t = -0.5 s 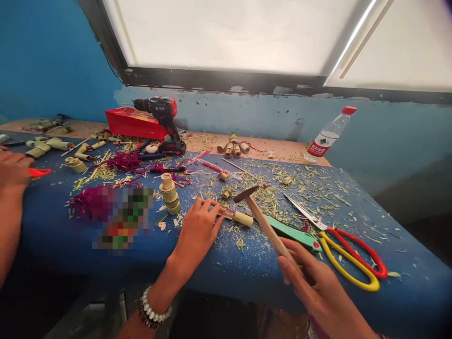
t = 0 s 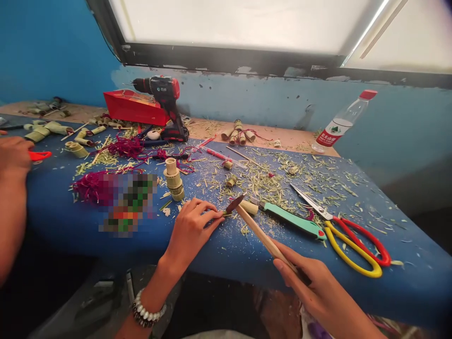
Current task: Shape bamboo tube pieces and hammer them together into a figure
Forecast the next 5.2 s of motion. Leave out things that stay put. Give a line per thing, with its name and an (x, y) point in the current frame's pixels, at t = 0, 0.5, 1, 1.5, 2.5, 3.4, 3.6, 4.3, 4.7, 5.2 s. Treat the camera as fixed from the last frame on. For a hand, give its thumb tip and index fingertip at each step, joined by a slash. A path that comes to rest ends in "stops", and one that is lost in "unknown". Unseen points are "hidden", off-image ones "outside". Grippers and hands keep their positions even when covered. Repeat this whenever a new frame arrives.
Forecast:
wooden-handled hammer: (260, 234) (260, 233) (256, 233) (262, 229) (266, 225) (243, 179) stops
stacked bamboo tube body: (174, 180) (174, 180) (174, 180) (174, 180) (174, 180) (174, 180) (174, 180) (189, 212) (193, 210) (182, 211)
small green bamboo sliver: (225, 214) (223, 213) (222, 214) (223, 213) (220, 212) (184, 198) (187, 168) (184, 205) (187, 206) hidden
left hand: (221, 218)/(222, 218) (220, 216)/(220, 219) (220, 217)/(220, 221) (219, 218)/(218, 222) (222, 218)/(217, 216) (186, 201)/(185, 198) (182, 170)/(171, 153) (194, 214)/(194, 204) (196, 215)/(196, 207) (185, 209)/(188, 203)
right hand: (278, 263)/(265, 240) (280, 268)/(269, 238) (278, 262)/(266, 235) (279, 259)/(267, 232) (278, 250)/(267, 227) (185, 198)/(182, 196) (187, 167)/(190, 169) (189, 204)/(196, 213) (193, 204)/(201, 212) (182, 199)/(185, 201)

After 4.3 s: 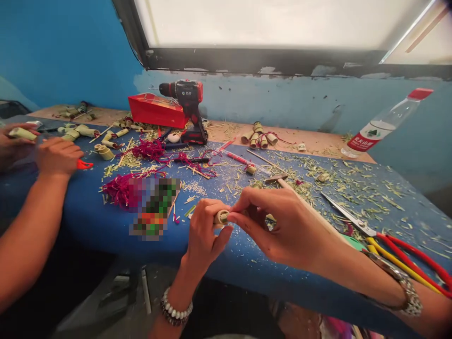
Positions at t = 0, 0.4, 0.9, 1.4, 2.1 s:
stacked bamboo tube body: (219, 219) (223, 217) (211, 217) (213, 208) (212, 208)
left hand: (233, 225)/(229, 214) (234, 226)/(231, 217) (222, 219)/(223, 212) (212, 210)/(218, 204) (210, 209)/(215, 207)
right hand: (233, 217)/(241, 227) (234, 216)/(245, 226) (223, 210)/(225, 212) (223, 207)/(221, 215) (230, 208)/(210, 212)

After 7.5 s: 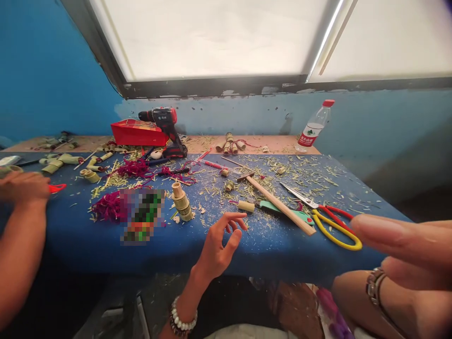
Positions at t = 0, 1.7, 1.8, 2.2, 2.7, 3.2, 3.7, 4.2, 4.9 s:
stacked bamboo tube body: (182, 202) (182, 202) (182, 202) (182, 202) (193, 201) (202, 202) (201, 201) (200, 205) (204, 206)
short tan bamboo ring: (225, 172) (225, 172) (225, 172) (225, 172) (223, 168) (227, 174) (237, 168) (207, 193) (211, 193)
left hand: (240, 232)/(247, 219) (268, 202)/(316, 188) (247, 233)/(272, 223) (179, 202)/(166, 190) (199, 199)/(199, 197) (216, 197)/(210, 187) (214, 194)/(213, 197) (197, 199)/(203, 199) (210, 203)/(210, 198)

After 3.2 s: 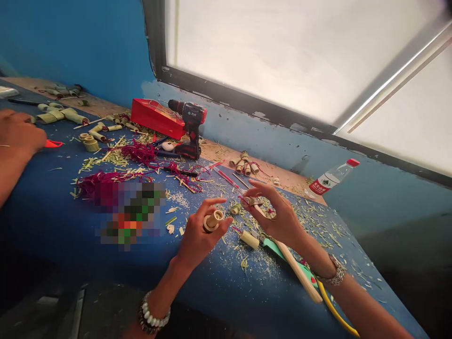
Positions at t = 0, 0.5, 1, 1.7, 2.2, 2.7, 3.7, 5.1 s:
short tan bamboo ring: (252, 201) (265, 198) (227, 216) (228, 216) (230, 201) stops
short greenish bamboo piece: (235, 210) (235, 210) (235, 210) (235, 210) (235, 210) (242, 199) (247, 200) (241, 192)
pale bamboo tube with string: (249, 240) (249, 240) (249, 240) (249, 240) (249, 240) (249, 240) (249, 240) (241, 214)
left hand: (230, 221)/(226, 206) (229, 217)/(226, 219) (210, 217)/(214, 218) (223, 227)/(221, 219) (214, 221)/(218, 220) (218, 221)/(219, 220) (218, 220)/(219, 218) (227, 229)/(227, 224)
right hand: (249, 205)/(249, 182) (264, 205)/(258, 188) (230, 224)/(224, 211) (228, 226)/(224, 215) (240, 198)/(234, 190) (245, 199)/(237, 193) (251, 212)/(247, 206) (240, 220)/(238, 208)

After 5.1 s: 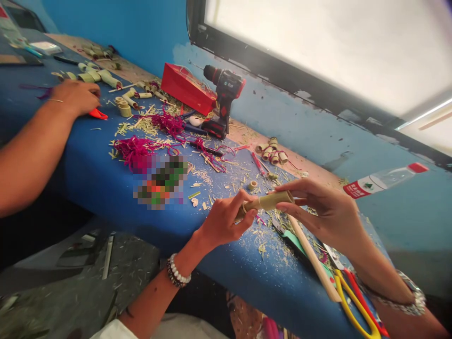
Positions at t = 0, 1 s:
right hand: (276, 206)/(275, 193) (275, 215)/(266, 205)

